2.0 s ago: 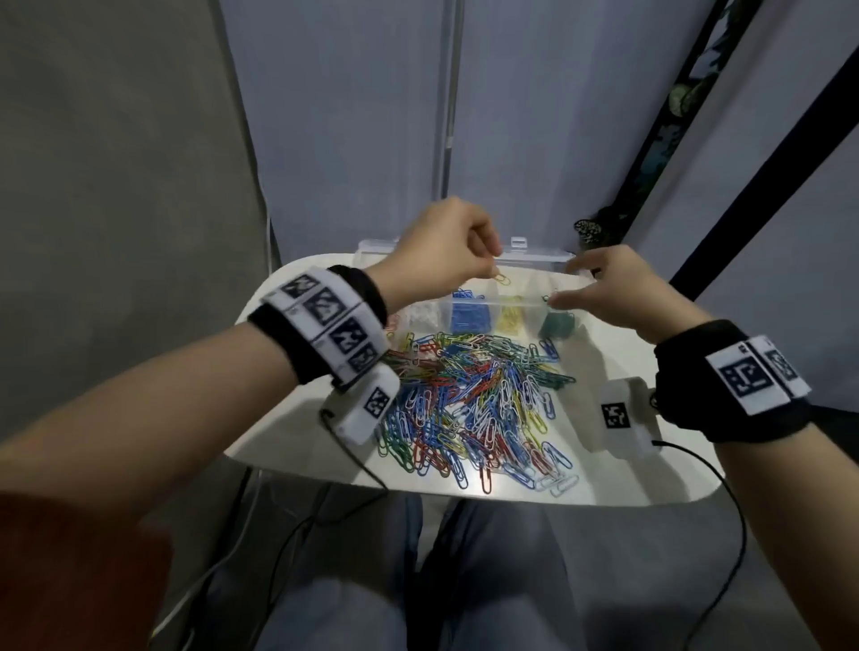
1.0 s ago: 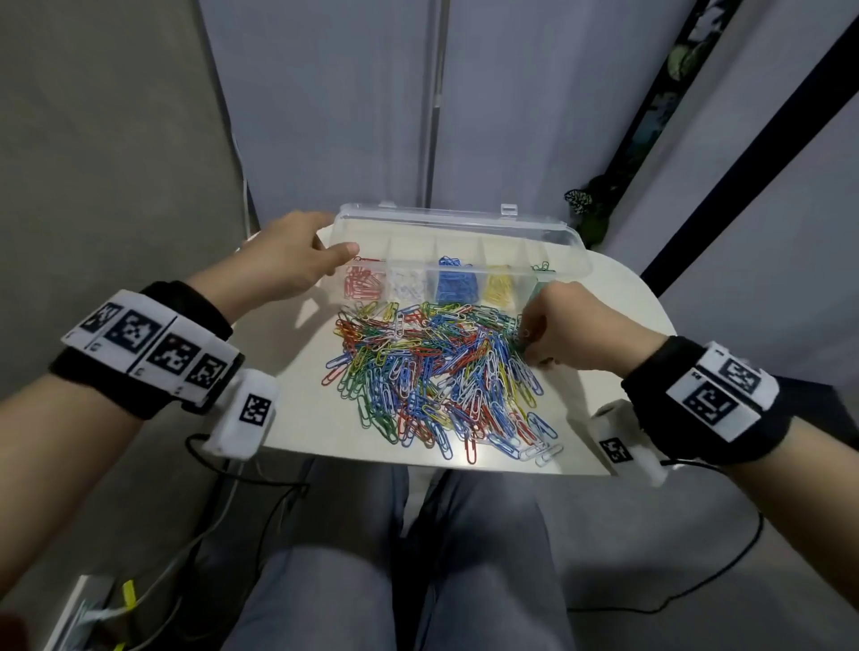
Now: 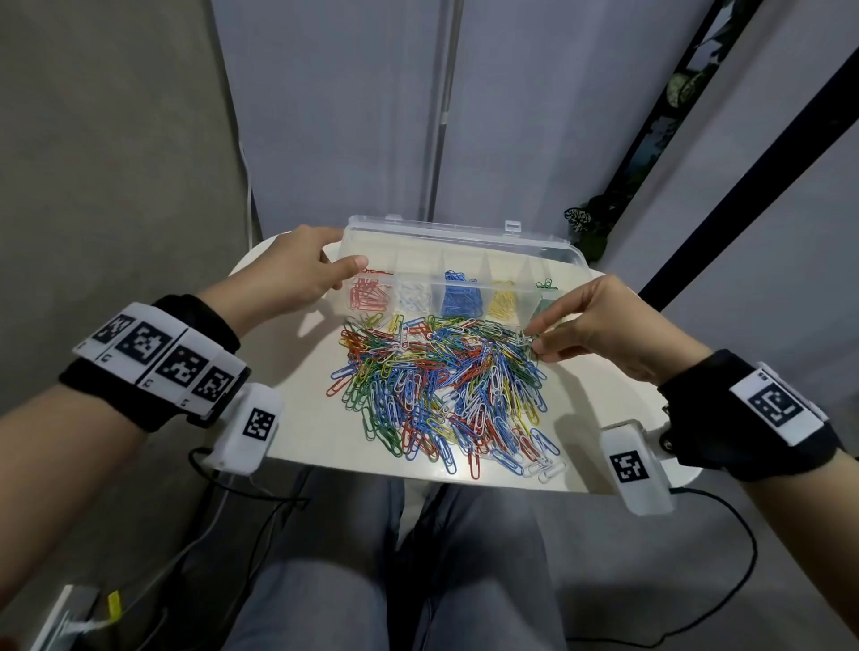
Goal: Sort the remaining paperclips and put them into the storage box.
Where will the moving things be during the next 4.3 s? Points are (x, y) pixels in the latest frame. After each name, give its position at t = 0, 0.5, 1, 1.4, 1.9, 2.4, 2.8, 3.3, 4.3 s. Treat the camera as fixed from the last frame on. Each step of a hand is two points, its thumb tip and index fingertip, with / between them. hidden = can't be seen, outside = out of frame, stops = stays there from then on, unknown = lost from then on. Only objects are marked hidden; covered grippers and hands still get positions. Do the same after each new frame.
green paperclip: (532, 344) (540, 326) (558, 255) hidden hidden hidden hidden hidden hidden
green paperclip: hidden hidden hidden hidden (489, 348) (489, 325) (493, 326) (520, 278) hidden
right hand: (536, 351)/(529, 335) (559, 334)/(544, 322) (563, 255)/(562, 244) (517, 327)/(496, 309) (503, 351)/(493, 349) (498, 331)/(496, 321) (508, 337)/(507, 322) (514, 276)/(524, 265) (476, 398)/(453, 371)

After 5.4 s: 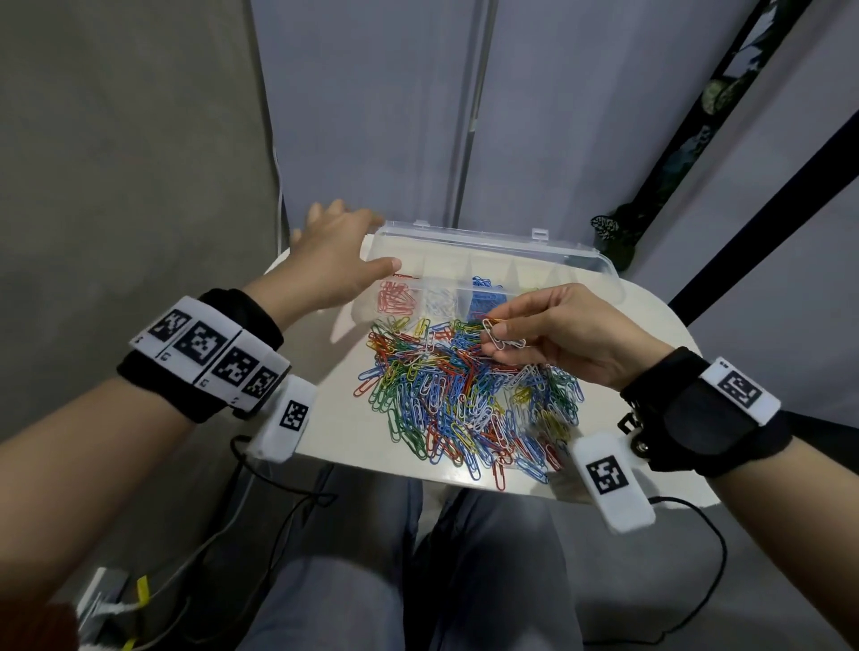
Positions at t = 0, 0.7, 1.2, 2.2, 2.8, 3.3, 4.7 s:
small bunch of white paperclips: (502, 337) (440, 333) (465, 265) hidden hidden hidden hidden
yellow paperclip: hidden (436, 339) (410, 322) (413, 301) (453, 259) hidden hidden
left hand: (401, 259)/(381, 221) (430, 344)/(433, 337) (395, 324)/(392, 327) (403, 308)/(399, 314) (403, 274)/(395, 263) (378, 249)/(373, 226) (378, 252)/(371, 229)
right hand: (495, 338)/(485, 326) (437, 360)/(440, 324) (469, 262)/(475, 258) (433, 308)/(437, 299) (457, 251)/(459, 244) (431, 265)/(431, 257) (504, 246)/(506, 250)

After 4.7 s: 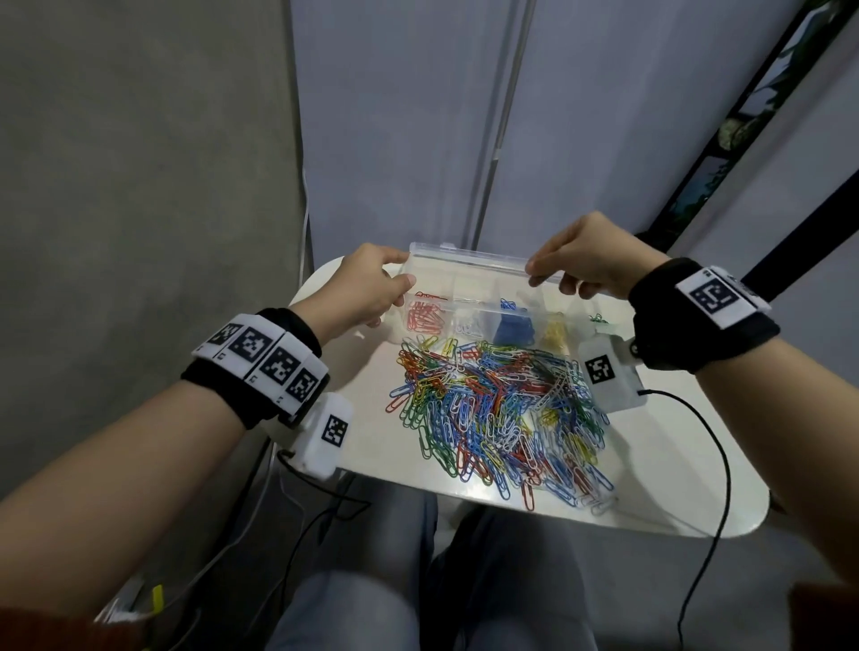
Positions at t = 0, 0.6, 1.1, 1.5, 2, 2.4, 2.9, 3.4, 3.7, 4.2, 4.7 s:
white paperclip: hidden hidden (464, 345) (501, 363) (498, 304) hidden hidden hidden hidden hidden hidden
white paperclip: hidden hidden hidden hidden hidden hidden hidden (550, 399) (547, 400) (548, 330) (473, 293)
right hand: (533, 272)/(534, 275) (448, 376)/(419, 366) (459, 354)/(461, 347) (491, 364)/(491, 358) (497, 300)/(501, 292) (485, 284)/(484, 273) (475, 369)/(477, 367) (561, 399)/(543, 389) (555, 403)/(547, 400) (552, 336)/(553, 336) (472, 280)/(484, 276)

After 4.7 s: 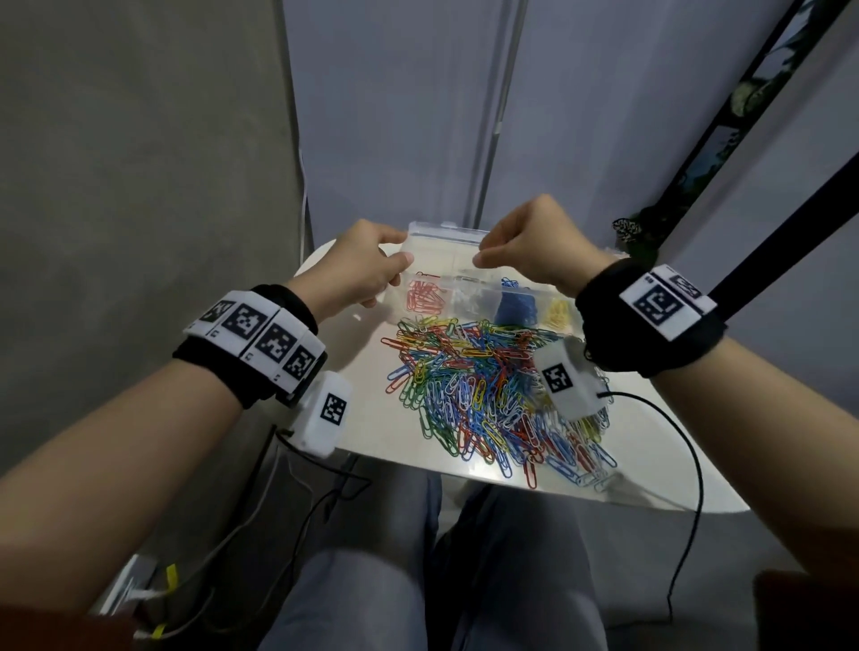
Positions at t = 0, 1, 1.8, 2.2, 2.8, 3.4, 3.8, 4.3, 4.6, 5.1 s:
white paperclip: hidden hidden hidden (428, 338) (433, 288) (436, 236) hidden hidden hidden hidden
left hand: (409, 249)/(400, 228) (408, 249)/(399, 227) (409, 248)/(400, 228) (411, 250)/(401, 228) (439, 300)/(419, 318) (413, 327)/(405, 314) (495, 429)/(515, 373) (553, 466)/(556, 413) (562, 433)/(563, 385) (561, 427)/(563, 384)
right hand: (472, 257)/(484, 253) (529, 339)/(523, 339) (482, 347)/(488, 344) (430, 330)/(435, 325) (442, 294)/(446, 282) (431, 229)/(443, 223) (583, 366)/(578, 339) (589, 442)/(622, 432) (603, 443)/(601, 420) (607, 430)/(606, 430)

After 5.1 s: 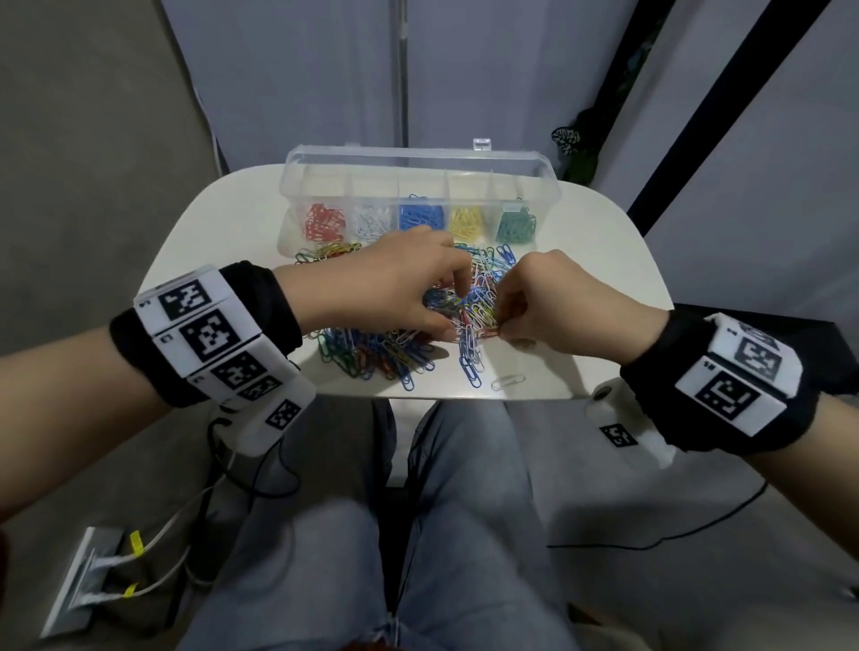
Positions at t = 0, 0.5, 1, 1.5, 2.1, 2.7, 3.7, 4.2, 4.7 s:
small bunch of white paperclips: (494, 326) (526, 287) (528, 279) (528, 276) (556, 271) (517, 254) hidden hidden hidden
left hand: (462, 335)/(465, 293) (476, 298)/(482, 273) (475, 296)/(478, 293) (476, 261)/(477, 257) (506, 294)/(512, 282) (487, 255)/(498, 223) (287, 279)/(303, 249) (298, 289)/(301, 279) (323, 261)/(324, 258)
right hand: (514, 332)/(511, 332) (520, 280)/(520, 274) (528, 267)/(523, 262) (516, 273)/(510, 263) (552, 269)/(547, 255) (513, 253)/(510, 248) (372, 161)/(388, 150) (363, 234)/(369, 231) (351, 253)/(351, 240)

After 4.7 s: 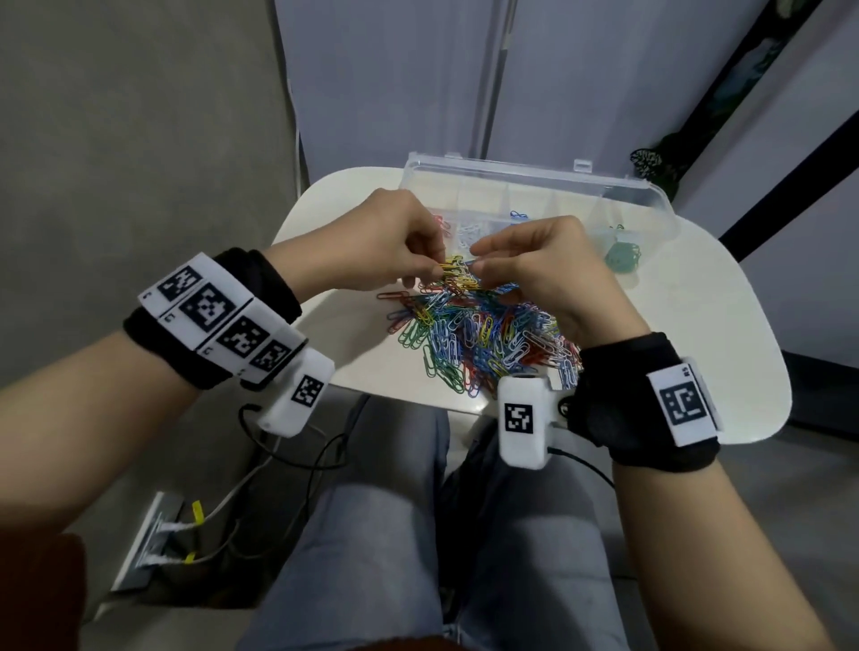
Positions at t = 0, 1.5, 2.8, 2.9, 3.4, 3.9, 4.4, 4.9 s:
small bunch of yellow paperclips: (455, 268) (512, 295) (495, 264) (495, 262) (543, 228) hidden hidden hidden
left hand: (435, 273)/(436, 270) (487, 329)/(487, 308) (494, 285)/(497, 260) (498, 288)/(500, 253) (481, 285)/(483, 245) (459, 294)/(469, 275) (487, 303)/(492, 271) (507, 319)/(503, 289)
right hand: (468, 270)/(471, 257) (519, 302)/(528, 299) (503, 276)/(503, 275) (502, 272)/(500, 272) (549, 238)/(549, 238) (596, 183)/(601, 180) (538, 356)/(546, 340) (560, 298)/(564, 298)

